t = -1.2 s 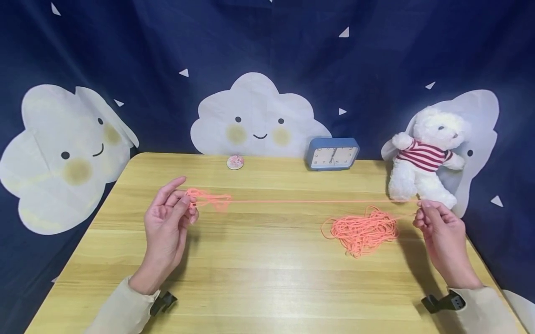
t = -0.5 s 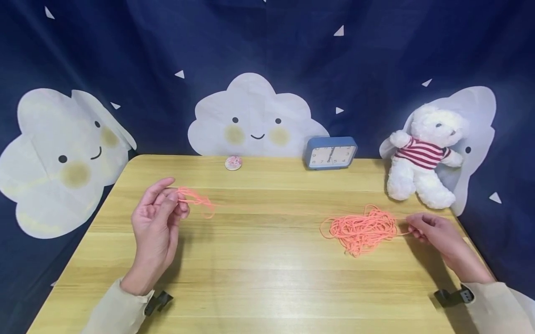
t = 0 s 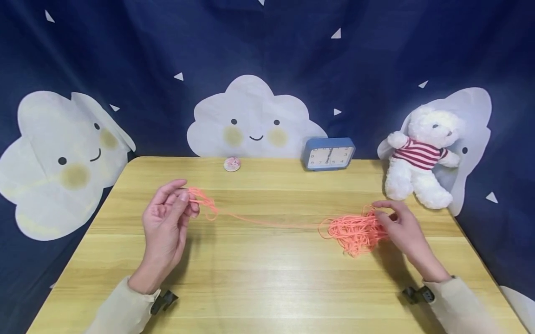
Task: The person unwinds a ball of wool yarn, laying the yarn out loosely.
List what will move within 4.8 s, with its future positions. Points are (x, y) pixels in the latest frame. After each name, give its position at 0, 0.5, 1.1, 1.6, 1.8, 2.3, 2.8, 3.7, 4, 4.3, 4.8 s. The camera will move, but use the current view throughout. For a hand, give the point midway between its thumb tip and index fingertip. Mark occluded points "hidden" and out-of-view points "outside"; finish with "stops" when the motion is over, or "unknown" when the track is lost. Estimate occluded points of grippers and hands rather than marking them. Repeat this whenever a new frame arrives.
orange wool yarn: (356, 231) (366, 226) (369, 224) (348, 233) (354, 231) (358, 230) (358, 231) (363, 227) (370, 226) (349, 233) (359, 232)
left hand: (184, 188) (192, 188) (186, 189) (171, 189) (170, 190) (162, 191) (166, 188) (171, 189) (172, 191) (168, 190) (173, 192)
right hand: (372, 211) (288, 221) (301, 231) (352, 218) (372, 213) (406, 210) (390, 220) (273, 223) (310, 209) (345, 207) (385, 211)

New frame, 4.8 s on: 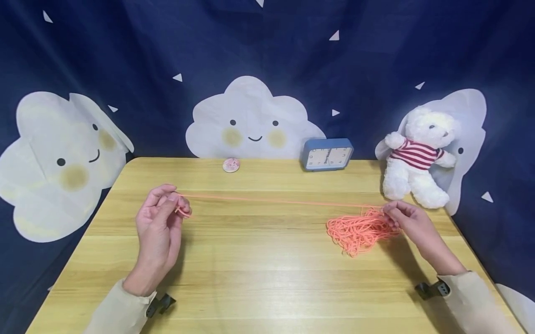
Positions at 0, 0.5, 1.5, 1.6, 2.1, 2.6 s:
orange wool yarn: (358, 231) (359, 231) (365, 226) (367, 226) (352, 235) (358, 231)
left hand: (173, 192) (202, 196) (218, 197) (220, 199) (255, 232) (265, 229)
right hand: (383, 211) (389, 220) (283, 227) (293, 227) (353, 219) (377, 215)

